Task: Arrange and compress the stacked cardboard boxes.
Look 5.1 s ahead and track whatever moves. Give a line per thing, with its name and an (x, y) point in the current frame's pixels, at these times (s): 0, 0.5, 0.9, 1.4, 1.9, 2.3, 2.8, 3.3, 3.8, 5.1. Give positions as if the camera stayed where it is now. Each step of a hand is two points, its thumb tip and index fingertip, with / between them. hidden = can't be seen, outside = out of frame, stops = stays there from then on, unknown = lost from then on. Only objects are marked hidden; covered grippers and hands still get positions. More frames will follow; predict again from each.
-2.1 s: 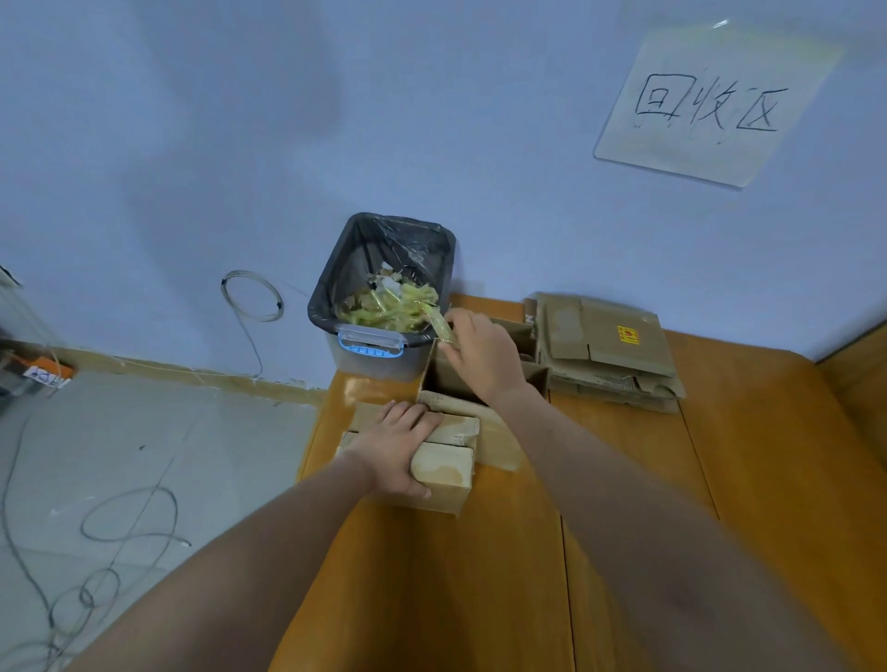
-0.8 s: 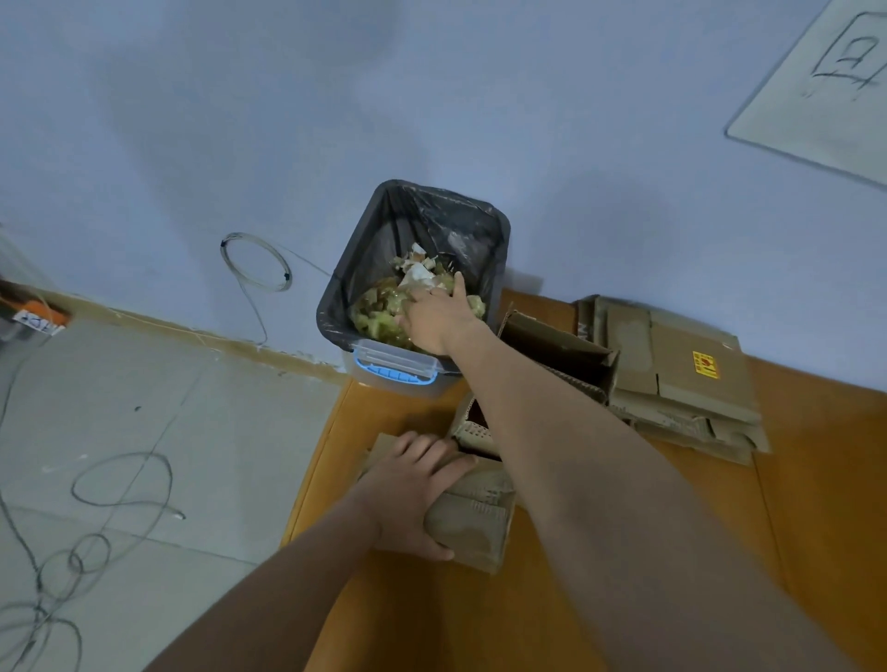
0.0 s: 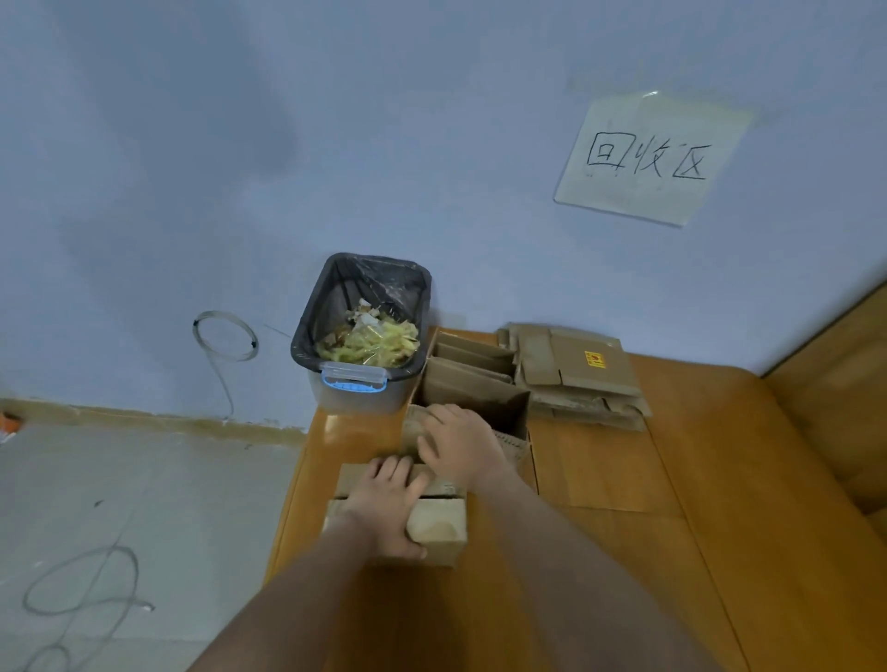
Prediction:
small plain cardboard box: (405, 515) (404, 568) (399, 583) (392, 584) (391, 586) (387, 573) (394, 568) (398, 568) (400, 575) (424, 635)
left hand: (427, 550)/(429, 464) (448, 563)/(435, 505) (403, 541)/(412, 518) (418, 608)/(402, 514) (422, 621)/(418, 509) (415, 630)/(412, 507) (416, 608)/(403, 521) (328, 560)/(332, 495) (363, 617)/(328, 490) (405, 605)/(425, 520)
right hand: (419, 435)/(418, 417) (438, 520)/(436, 491) (429, 549)/(427, 506) (413, 601)/(406, 545) (410, 616)/(421, 553) (417, 537)/(426, 489) (424, 553)/(426, 496) (480, 544)/(486, 492) (444, 606)/(481, 498) (469, 598)/(464, 508)

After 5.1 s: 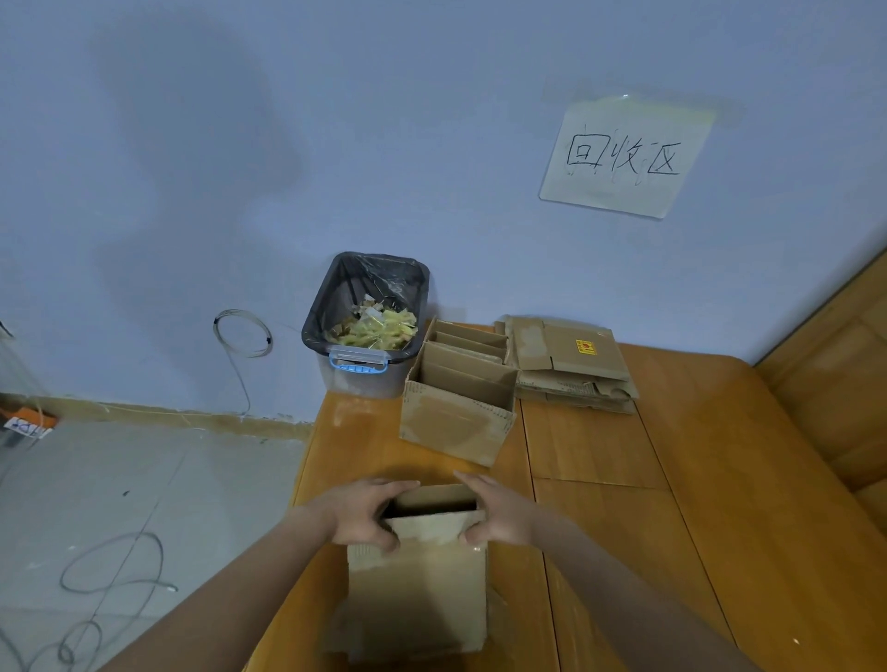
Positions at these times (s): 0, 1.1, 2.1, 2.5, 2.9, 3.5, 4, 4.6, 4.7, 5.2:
small plain cardboard box: (417, 571) (412, 542) (417, 539) (420, 549) (434, 562) (550, 506) (692, 431) (679, 318) (672, 314) (620, 324)
left hand: (400, 544)/(419, 477) (392, 539)/(376, 483) (404, 568)/(385, 496) (400, 567)/(389, 524) (398, 551)/(392, 535) (535, 515)/(522, 483) (732, 443)/(708, 410) (701, 309)/(682, 286) (691, 305)/(670, 282) (632, 311)/(614, 291)
right hand: (456, 539)/(454, 467) (422, 532)/(428, 493) (430, 542)/(448, 506) (443, 558)/(463, 527) (457, 562)/(489, 540) (603, 534)/(632, 501) (779, 467)/(799, 433) (763, 323)/(775, 302) (747, 316)/(760, 297) (681, 315)/(683, 299)

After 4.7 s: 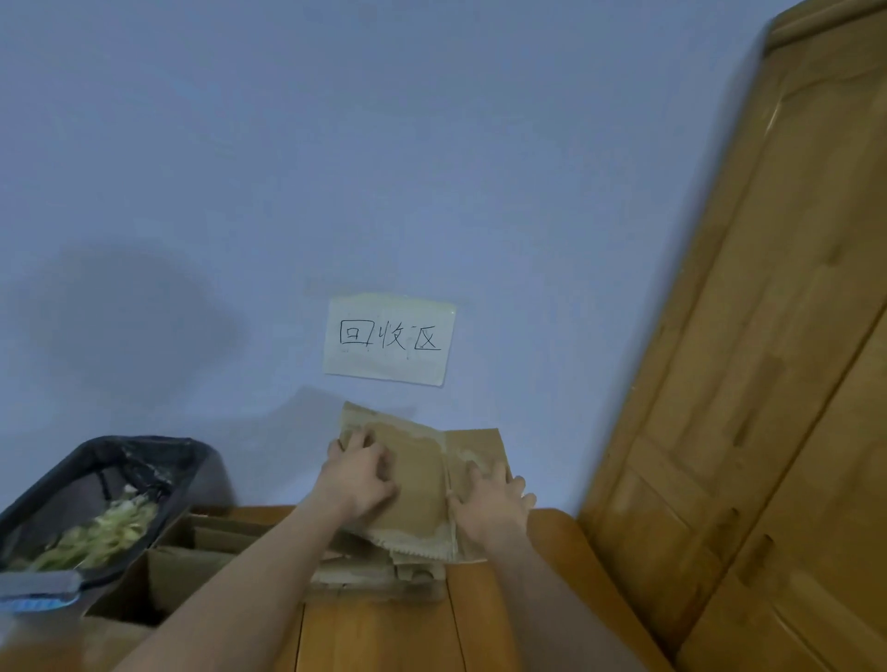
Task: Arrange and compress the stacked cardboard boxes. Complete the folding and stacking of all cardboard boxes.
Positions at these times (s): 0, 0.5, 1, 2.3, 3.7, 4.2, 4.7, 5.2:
small plain cardboard box: (421, 485) (402, 492) (389, 533) (378, 528) stops
left hand: (398, 481)/(387, 457) (383, 486)/(373, 464) (378, 531)/(368, 505) (365, 541)/(366, 535) (404, 455)/(391, 425) (236, 495)/(236, 454) (172, 513)/(177, 470) (185, 548)/(184, 483)
right hand: (451, 488)/(471, 465) (433, 485)/(442, 466) (423, 526)/(430, 509) (418, 531)/(413, 518) (454, 441)/(455, 429) (323, 485)/(335, 471) (263, 512)/(282, 490) (224, 536)/(252, 511)

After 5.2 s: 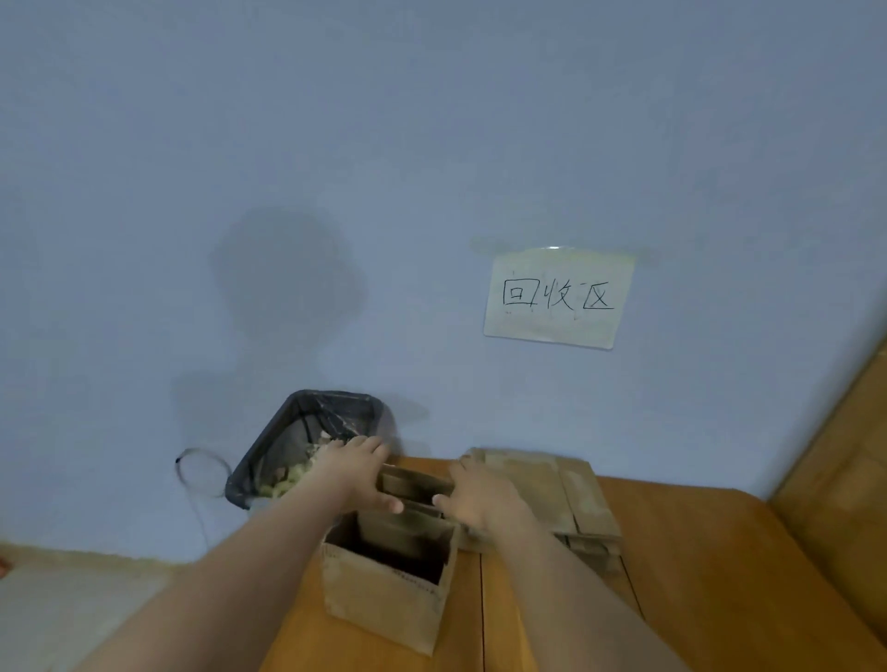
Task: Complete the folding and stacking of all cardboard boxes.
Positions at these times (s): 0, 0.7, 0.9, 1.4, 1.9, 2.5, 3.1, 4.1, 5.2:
cardboard box with white shipping label: (391, 575) (393, 577) (394, 578) (399, 603) (398, 636) outside outside outside (338, 662)
left hand: (403, 500)/(390, 438) (378, 571)/(400, 492) (375, 571)/(400, 495) (379, 602)/(396, 528) (369, 671)/(388, 571) outside/(377, 665) outside/(356, 654) outside/(333, 633) outside/(377, 615)
right hand: (433, 492)/(449, 469) (401, 583)/(427, 504) (400, 585)/(425, 507) (408, 610)/(427, 528) (398, 669)/(417, 579) outside outside outside/(344, 627) outside/(390, 640)

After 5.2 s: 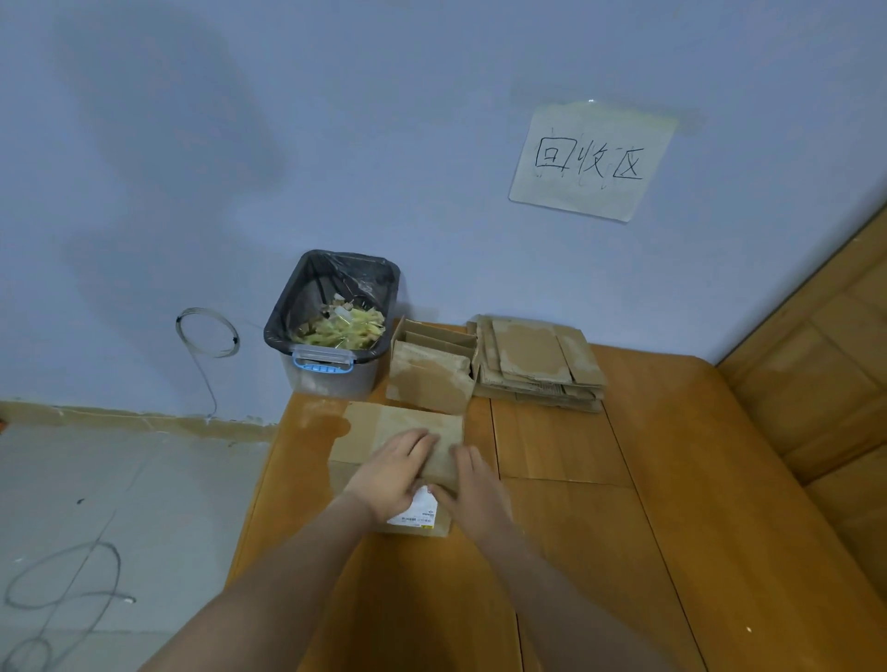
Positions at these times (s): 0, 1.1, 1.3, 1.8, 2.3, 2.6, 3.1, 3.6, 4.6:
cardboard box with white shipping label: (396, 466) (401, 482) stops
left hand: (416, 475)/(437, 429) (434, 496)/(423, 448) (436, 498)/(423, 450) (436, 504)/(423, 452) (436, 505)/(422, 452) (436, 503)/(423, 451) (437, 494)/(422, 451) (433, 493)/(422, 449) (437, 500)/(422, 452)
right hand: (428, 482)/(446, 447) (439, 487)/(430, 472) (441, 488)/(434, 479) (440, 492)/(438, 483) (430, 480)/(427, 450) (429, 474)/(426, 444) (431, 473)/(427, 459) (436, 485)/(437, 484) (434, 493)/(437, 490)

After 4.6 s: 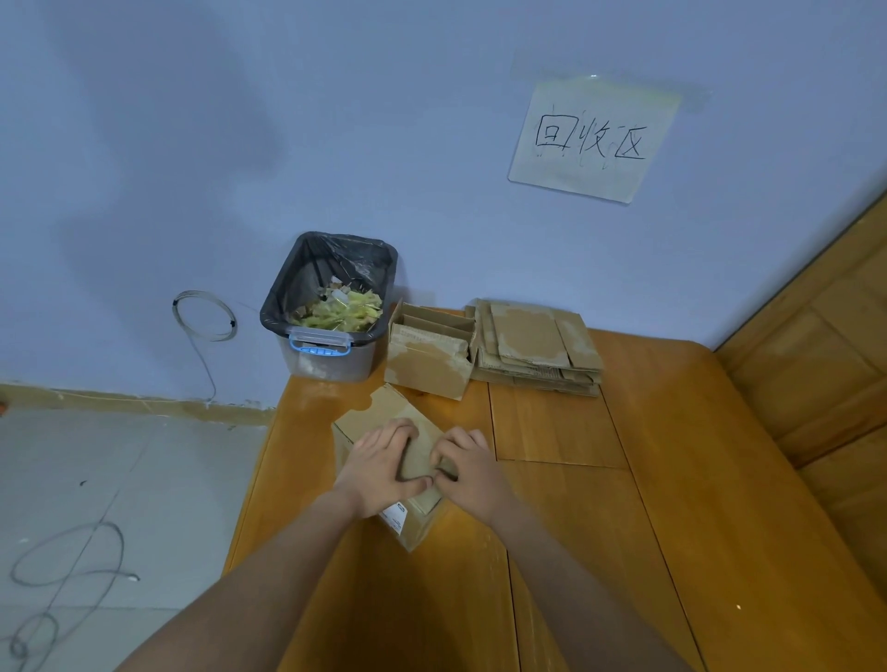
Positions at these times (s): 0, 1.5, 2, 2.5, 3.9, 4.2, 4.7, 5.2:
cardboard box with white shipping label: (395, 466) (395, 465) (394, 466) (395, 468) (468, 515) stops
left hand: (433, 479)/(419, 432) (435, 488)/(420, 433) (434, 500)/(419, 428) (445, 514)/(449, 431) (431, 507)/(421, 442) stops
right hand: (431, 473)/(433, 469) (439, 476)/(425, 465) (440, 465)/(430, 459) (451, 469)/(446, 470) (430, 493)/(409, 475) (424, 487)/(412, 476) (426, 491)/(420, 485) (424, 475)/(434, 485)

